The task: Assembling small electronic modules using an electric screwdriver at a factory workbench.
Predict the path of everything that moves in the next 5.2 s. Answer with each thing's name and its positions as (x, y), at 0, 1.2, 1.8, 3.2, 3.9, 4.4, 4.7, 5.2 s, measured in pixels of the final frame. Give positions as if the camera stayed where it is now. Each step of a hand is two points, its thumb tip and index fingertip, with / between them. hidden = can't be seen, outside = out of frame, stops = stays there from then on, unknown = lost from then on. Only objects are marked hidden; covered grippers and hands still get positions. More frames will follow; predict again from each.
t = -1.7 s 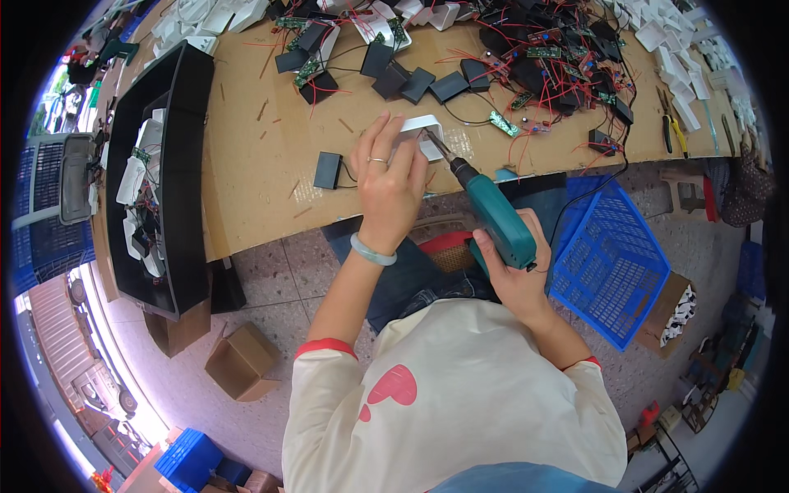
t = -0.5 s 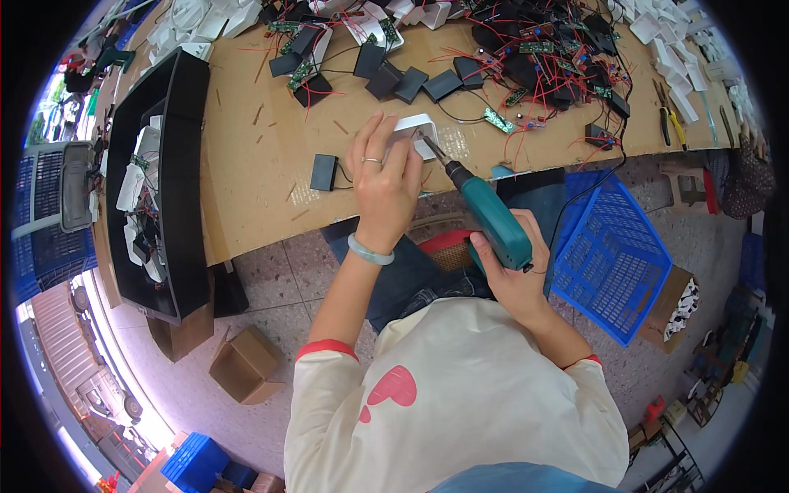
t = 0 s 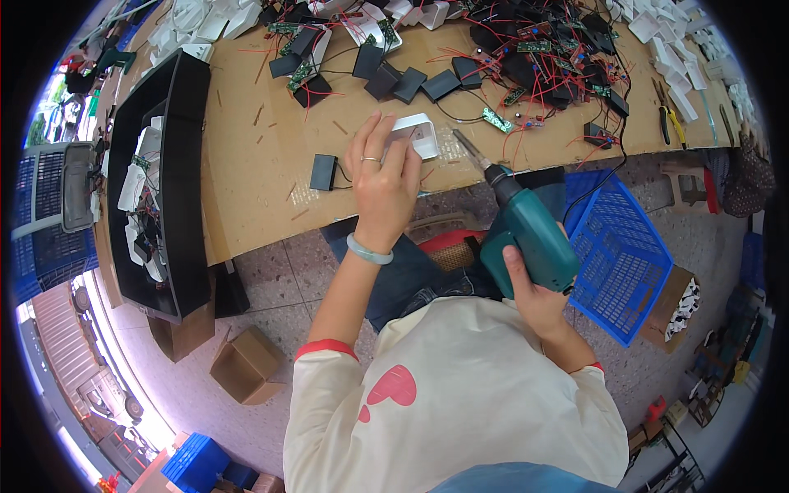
teal electric screwdriver: (534, 234) (495, 213) (493, 214) (505, 226) (538, 234) (535, 222) (519, 214) (496, 194)
white plastic casing: (413, 137) (413, 138) (413, 139) (412, 140) (413, 140) (407, 127) stops
left hand: (409, 149)/(407, 144) (413, 153)/(409, 145) (413, 154)/(410, 147) (413, 154)/(408, 148) (411, 150)/(408, 146) (411, 137)/(405, 132) (405, 134)/(398, 131) (406, 135)/(400, 128)
right hand: (500, 249)/(514, 235) (473, 233)/(488, 221) (472, 232)/(489, 224) (481, 244)/(495, 228) (504, 250)/(516, 235) (501, 240)/(514, 223) (492, 232)/(505, 216) (474, 214)/(487, 199)

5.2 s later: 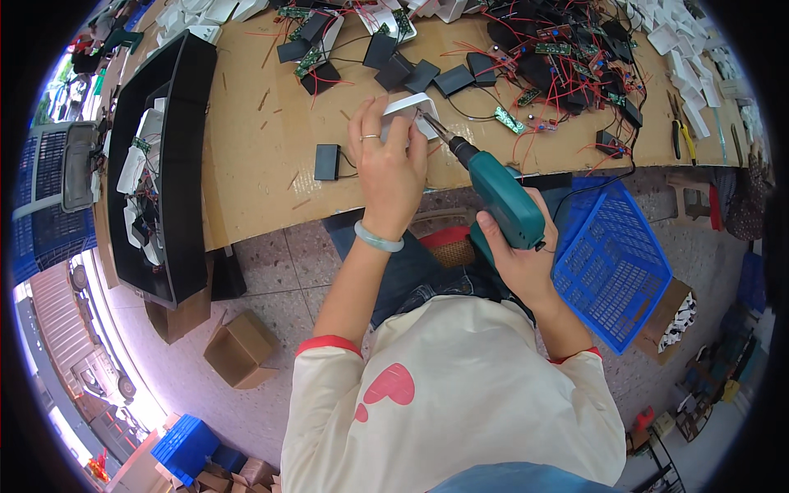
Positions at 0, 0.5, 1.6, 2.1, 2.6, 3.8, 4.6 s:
teal electric screwdriver: (503, 196) (502, 194) (499, 198) (501, 199) (530, 219) (550, 213) (558, 222)
left hand: (414, 129)/(408, 121) (414, 127)/(407, 121) (411, 127)/(408, 119) (412, 128)/(407, 121) (411, 130)/(405, 120) (410, 128)/(401, 120) (438, 175)/(424, 171)
right hand: (479, 215)/(494, 200) (478, 212)/(491, 198) (476, 215)/(491, 201) (477, 217)/(493, 204) (501, 234)/(515, 218) (514, 228)/(528, 217) (518, 233)/(531, 221)

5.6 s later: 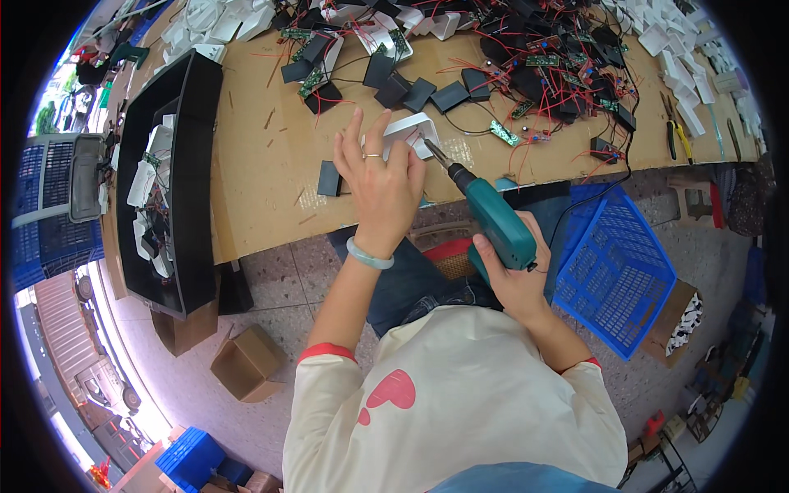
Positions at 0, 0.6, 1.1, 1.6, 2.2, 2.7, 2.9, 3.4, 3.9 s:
teal electric screwdriver: (497, 219) (493, 215) (495, 216) (497, 215) (529, 227) (543, 229) (546, 228) (545, 229) (501, 214)
right hand: (475, 237)/(492, 226) (473, 232)/(490, 224) (474, 233)/(493, 228) (475, 232)/(494, 225) (496, 246)/(509, 231) (508, 246)/(519, 230) (509, 246)/(520, 233) (508, 248)/(520, 233) (477, 233)/(491, 219)

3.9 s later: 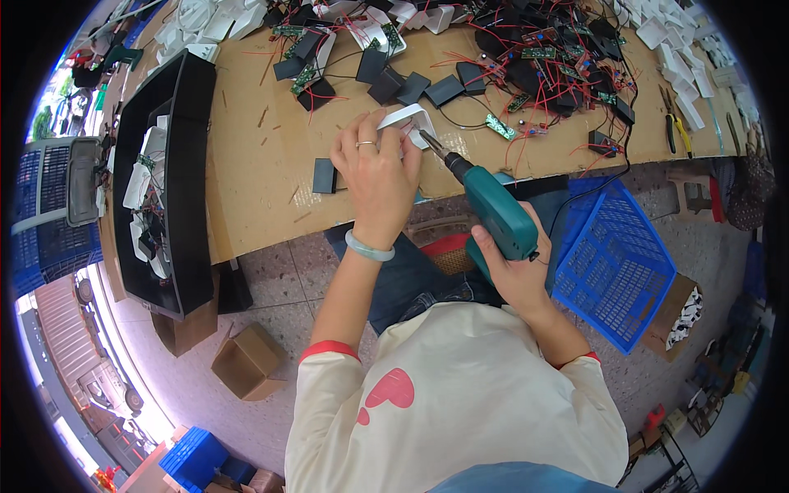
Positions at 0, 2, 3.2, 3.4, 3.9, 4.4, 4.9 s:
teal electric screwdriver: (498, 210) (495, 205) (541, 220) (546, 220) (553, 221) (555, 221) (561, 214)
white plastic casing: (406, 128) (407, 130) (406, 129) (406, 129) (405, 130) (397, 124) (338, 118)
left hand: (409, 141)/(398, 139) (410, 142)/(402, 141) (407, 143)/(399, 135) (407, 144)/(397, 136) (406, 142)/(398, 138) (396, 128)/(383, 127) (339, 125)/(334, 132)
right hand: (473, 229)/(488, 214) (473, 225)/(490, 215) (505, 236)/(518, 220) (509, 236)/(520, 222) (513, 235)/(524, 223) (515, 236)/(526, 222) (528, 230)/(536, 209)

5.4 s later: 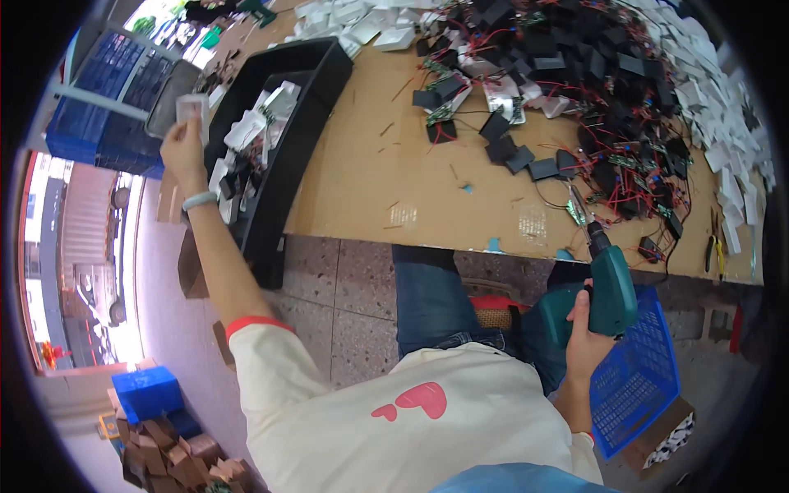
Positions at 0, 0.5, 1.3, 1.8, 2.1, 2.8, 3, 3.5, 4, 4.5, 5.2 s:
teal electric screwdriver: (611, 287) (614, 277) (622, 283) (625, 283) (624, 282) (617, 294) (605, 301) (572, 288) (565, 275) (562, 273) (559, 276)
white plastic casing: (192, 116) (237, 133) stops
white plastic casing: (456, 94) (462, 95) (466, 114) (509, 177) (514, 193) (513, 194) (513, 194) (522, 189) stops
left hand: (194, 114)/(193, 121) (451, 113)/(440, 104) (440, 117)/(437, 116) (490, 200)/(497, 194) (502, 224)/(505, 215) (419, 164)/(413, 164) (451, 188)/(450, 187) (519, 195)/(516, 193) (519, 193)/(518, 185) stops
right hand: (585, 291)/(595, 278) (582, 284)/(593, 268) (592, 288)/(601, 275) (596, 287)/(604, 275) (593, 286)/(604, 273) (585, 299)/(594, 286) (577, 308)/(587, 292) (550, 295)/(563, 287) (543, 283)/(558, 278) (541, 281)/(555, 278) (538, 282)/(555, 286)

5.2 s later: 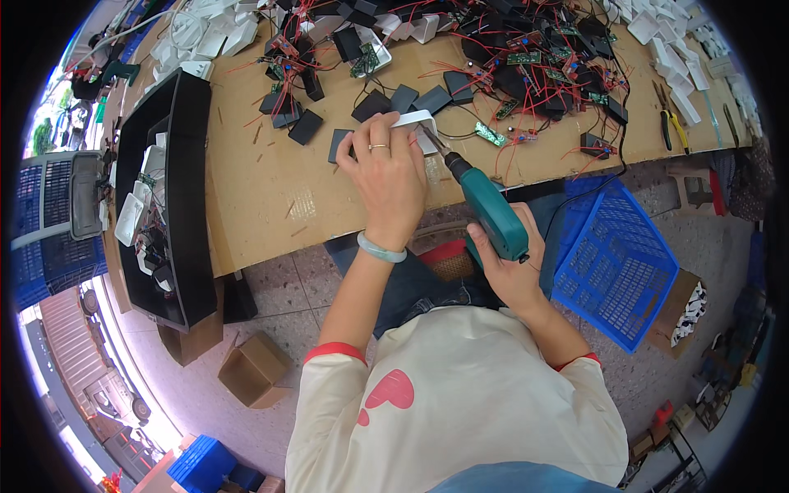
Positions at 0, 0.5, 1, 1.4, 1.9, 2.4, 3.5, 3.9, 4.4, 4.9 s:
teal electric screwdriver: (492, 211) (492, 212) (531, 235) (527, 236) (526, 237) (497, 214) (491, 210) (491, 212) (499, 218) (526, 235)
right hand: (470, 227)/(491, 223) (471, 229)/(490, 221) (498, 251)/(512, 235) (496, 251)/(510, 235) (495, 251)/(509, 233) (472, 231)/(488, 216) (469, 225)/(489, 220) (470, 227)/(490, 222) (474, 233)/(492, 223) (492, 250)/(506, 235)

